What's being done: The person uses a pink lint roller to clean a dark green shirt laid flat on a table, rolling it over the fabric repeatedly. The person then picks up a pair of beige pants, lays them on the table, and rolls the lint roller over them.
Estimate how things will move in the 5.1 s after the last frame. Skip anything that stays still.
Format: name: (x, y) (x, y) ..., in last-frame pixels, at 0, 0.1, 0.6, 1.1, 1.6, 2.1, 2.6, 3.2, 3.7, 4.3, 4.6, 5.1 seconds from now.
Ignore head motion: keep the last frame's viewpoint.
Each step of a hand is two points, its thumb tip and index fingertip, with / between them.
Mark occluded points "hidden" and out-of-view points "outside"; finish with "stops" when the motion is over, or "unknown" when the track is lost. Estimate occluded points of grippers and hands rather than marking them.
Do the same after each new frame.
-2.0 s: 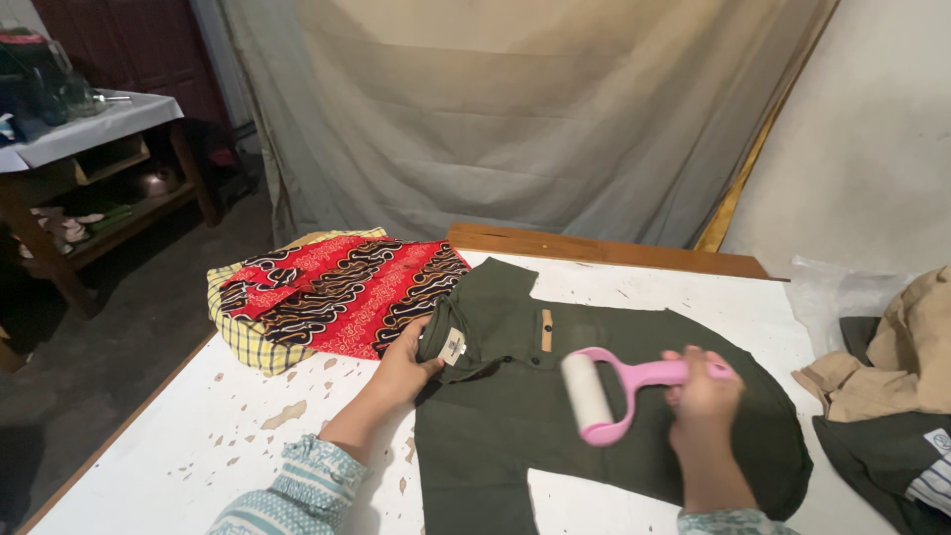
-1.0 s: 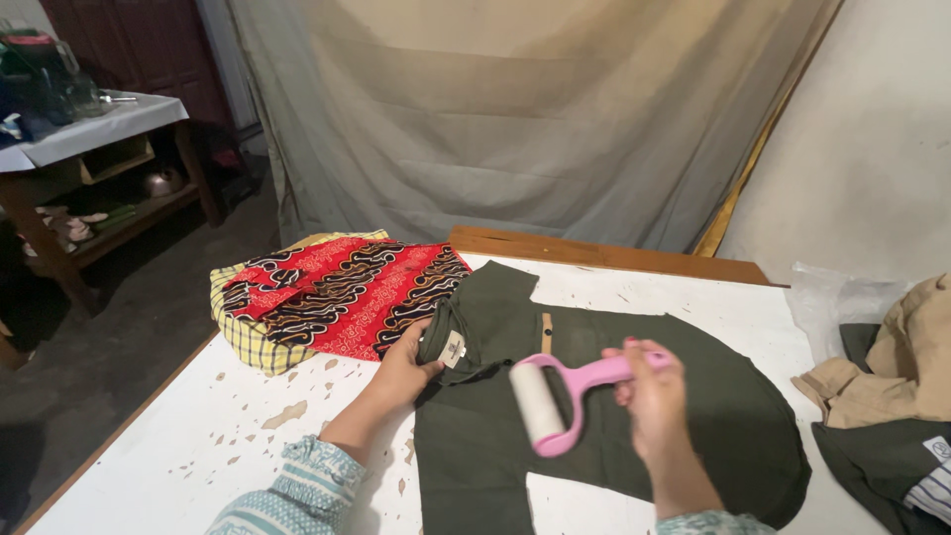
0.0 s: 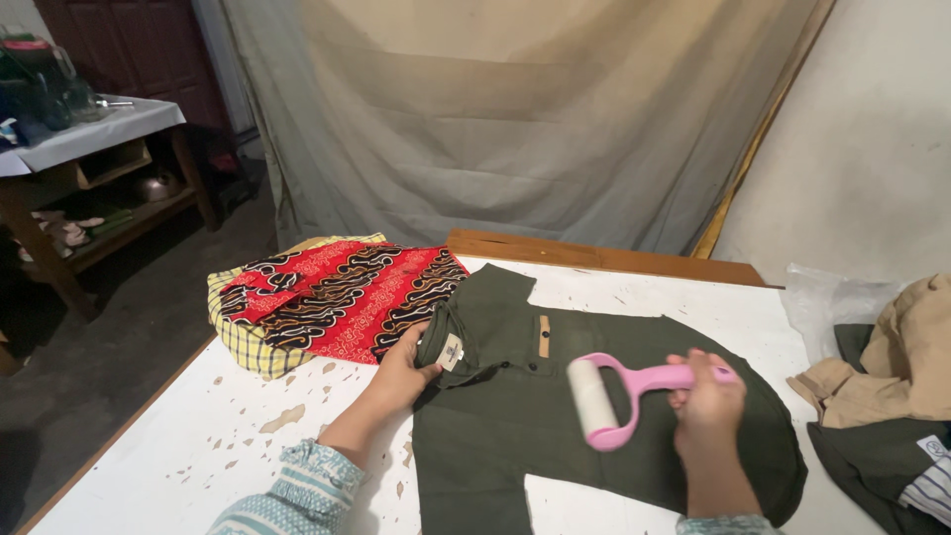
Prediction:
pink lint roller: (635, 386) (599, 387) (641, 388) (616, 387) (560, 392) (557, 391) (596, 390) (616, 392) (598, 392) (564, 393) (585, 391) (572, 390)
left hand: (443, 367)/(443, 324) (444, 367)/(444, 324) (442, 367)/(442, 324) (444, 369)/(444, 326) (445, 371)/(444, 325) (444, 369)/(445, 324) (442, 370)/(445, 325) (444, 370)/(447, 325) (444, 371)/(445, 324) (444, 362)/(436, 321) (450, 371)/(421, 314) (436, 373)/(439, 364)
right hand: (693, 352)/(691, 356) (655, 349)/(651, 351) (702, 357)/(710, 358) (677, 348)/(680, 345) (619, 351)/(613, 353) (616, 350)/(614, 348) (654, 348)/(650, 350) (674, 355)/(674, 358) (656, 350)/(660, 347) (619, 352)/(619, 349) (641, 355)/(659, 345) (613, 356)/(636, 346)

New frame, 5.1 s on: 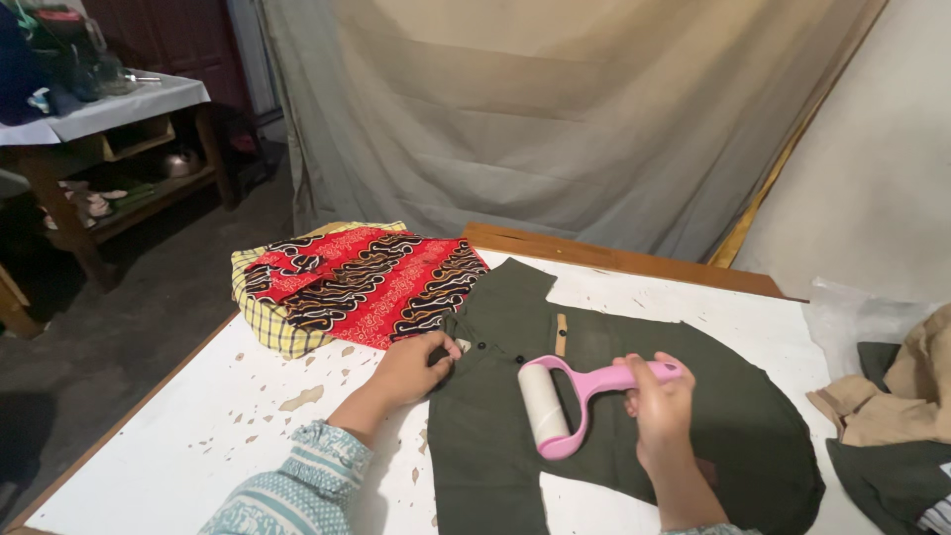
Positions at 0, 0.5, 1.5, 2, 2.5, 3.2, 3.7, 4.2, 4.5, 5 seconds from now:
pink lint roller: (584, 389) (577, 390) (510, 396) (502, 398) (510, 398) (478, 414) (610, 307) (575, 308) (496, 297) (506, 302)
left hand: (450, 364)/(453, 355) (451, 360)/(452, 352) (451, 358)/(451, 351) (451, 357)/(451, 351) (451, 358)/(450, 352) (452, 358)/(450, 350) (437, 360)/(465, 332) (443, 356)/(460, 345) (451, 354)/(451, 342) (454, 351)/(449, 327)
right hand: (629, 358)/(651, 350) (627, 356)/(649, 348) (564, 358)/(578, 351) (563, 367)/(573, 348) (567, 365)/(578, 347) (538, 371)/(542, 354) (678, 300)/(676, 294) (618, 291)/(620, 292) (533, 296)/(551, 293) (549, 297)/(564, 295)

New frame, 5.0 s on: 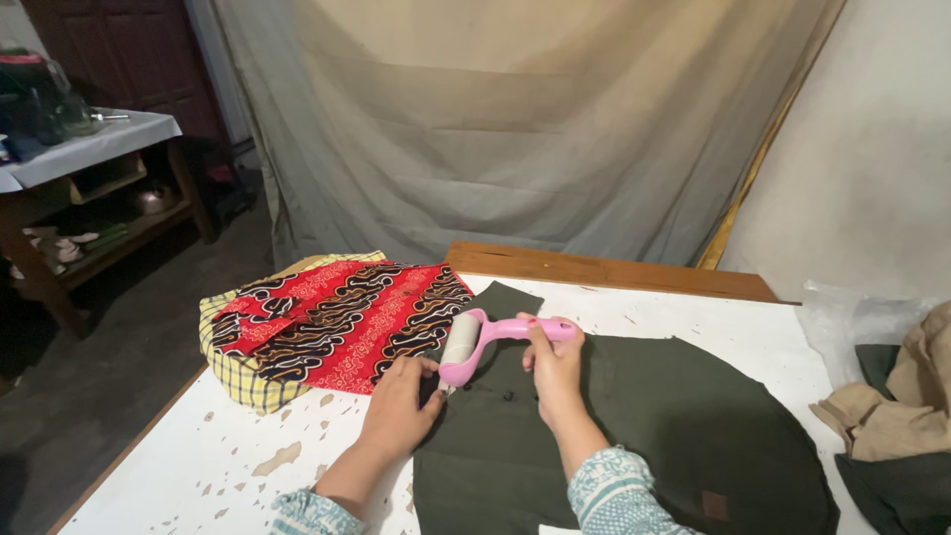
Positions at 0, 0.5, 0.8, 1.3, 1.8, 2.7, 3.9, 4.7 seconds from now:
pink lint roller: (492, 334) (505, 338) (573, 347) (572, 335) (627, 352) (672, 365) (680, 372) (610, 349)
left hand: (440, 393)/(433, 368) (442, 394)/(434, 367) (448, 388)/(435, 367) (475, 428)/(485, 394) (502, 420)/(507, 395) (494, 398)/(493, 392) (507, 397)/(503, 395) (524, 419)/(513, 373)
right hand: (536, 327)/(551, 322) (556, 327)/(571, 322) (621, 328)/(631, 327) (629, 317)/(635, 305) (685, 361)/(683, 359) (733, 369)/(731, 367) (743, 375)/(744, 373) (650, 366)/(653, 353)

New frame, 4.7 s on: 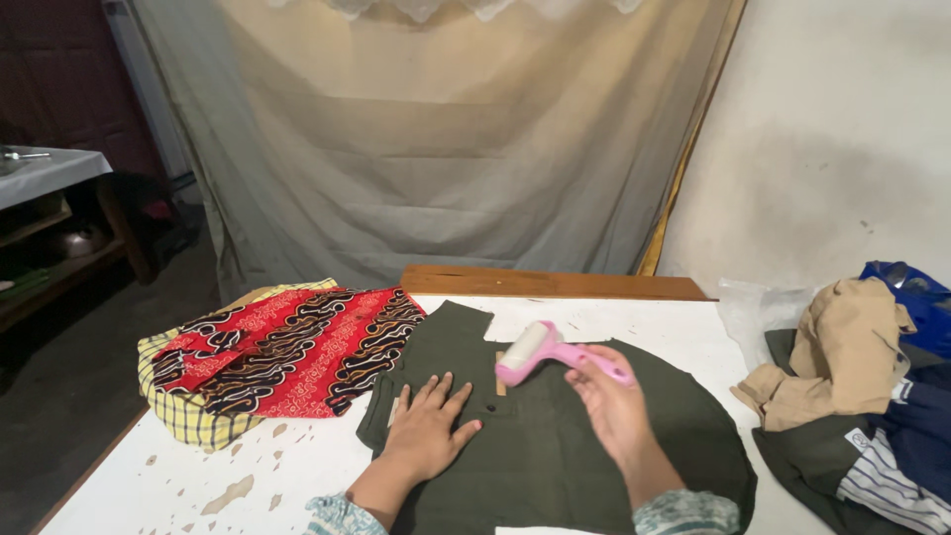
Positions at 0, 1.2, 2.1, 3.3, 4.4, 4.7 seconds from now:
pink lint roller: (553, 352) (570, 360) (603, 345) (663, 376) (651, 368) (655, 369)
left hand: (478, 425)/(466, 384) (475, 430)/(468, 390) (457, 432)/(421, 378) (432, 429)/(417, 385) stops
right hand: (589, 364)/(591, 352) (571, 367)/(586, 359) (624, 343)/(635, 335) (689, 353)/(701, 348) (711, 367)/(707, 362) (714, 365)/(723, 365)

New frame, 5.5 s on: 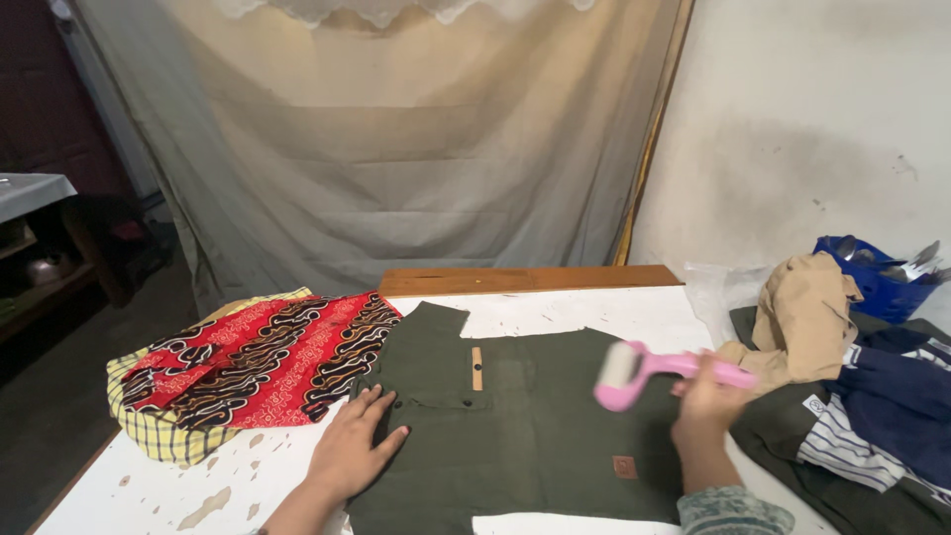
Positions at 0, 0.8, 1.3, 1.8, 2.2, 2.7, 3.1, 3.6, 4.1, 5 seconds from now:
pink lint roller: (651, 367) (585, 389) (620, 386) (685, 394) (690, 390) (546, 419) (677, 404) (695, 402) (689, 402) (640, 423)
right hand: (706, 353)/(705, 353) (634, 343)/(634, 331) (670, 345)/(672, 338) (740, 355)/(745, 350) (750, 361)/(754, 356) (586, 357)/(580, 353) (721, 359)/(720, 359) (726, 354)/(734, 350) (726, 353)/(730, 347) (662, 363)/(655, 364)

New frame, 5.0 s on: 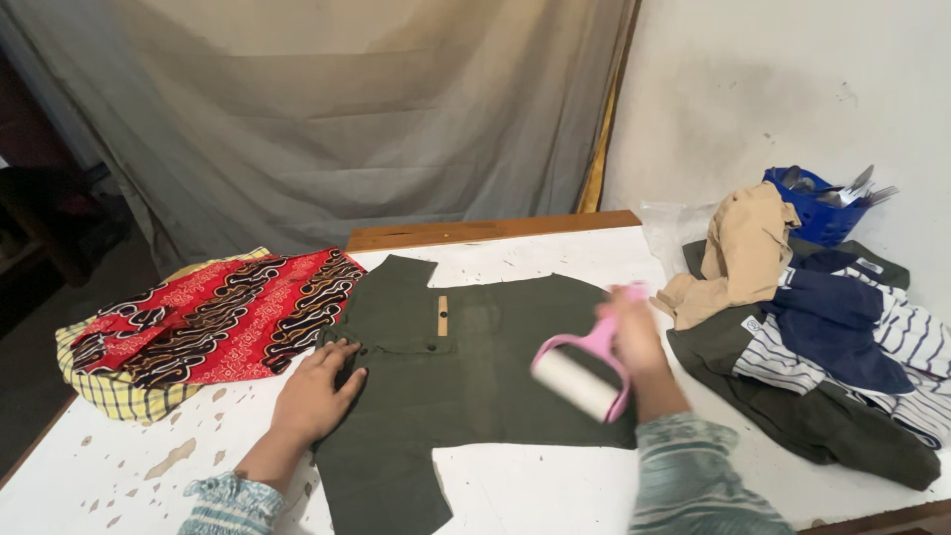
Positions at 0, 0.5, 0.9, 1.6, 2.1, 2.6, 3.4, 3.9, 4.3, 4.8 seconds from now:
pink lint roller: (594, 351) (635, 334) (561, 370) (469, 336) (517, 338) (514, 338) (454, 357) (449, 357) (374, 394) (375, 393)
left hand: (361, 372)/(353, 343) (361, 372)/(354, 342) (359, 372)/(352, 343) (350, 372)/(342, 354) (350, 376)/(345, 353) (336, 368)/(343, 349) (336, 370)/(334, 349) (296, 346)/(297, 341) stops
right hand: (614, 293)/(608, 296) (662, 281)/(661, 278) (560, 305)/(553, 302) (510, 275)/(502, 285) (551, 285)/(546, 293) (541, 285)/(545, 281) (475, 305)/(478, 310) (470, 300)/(474, 304) (391, 334)/(399, 333) (398, 330)/(405, 335)

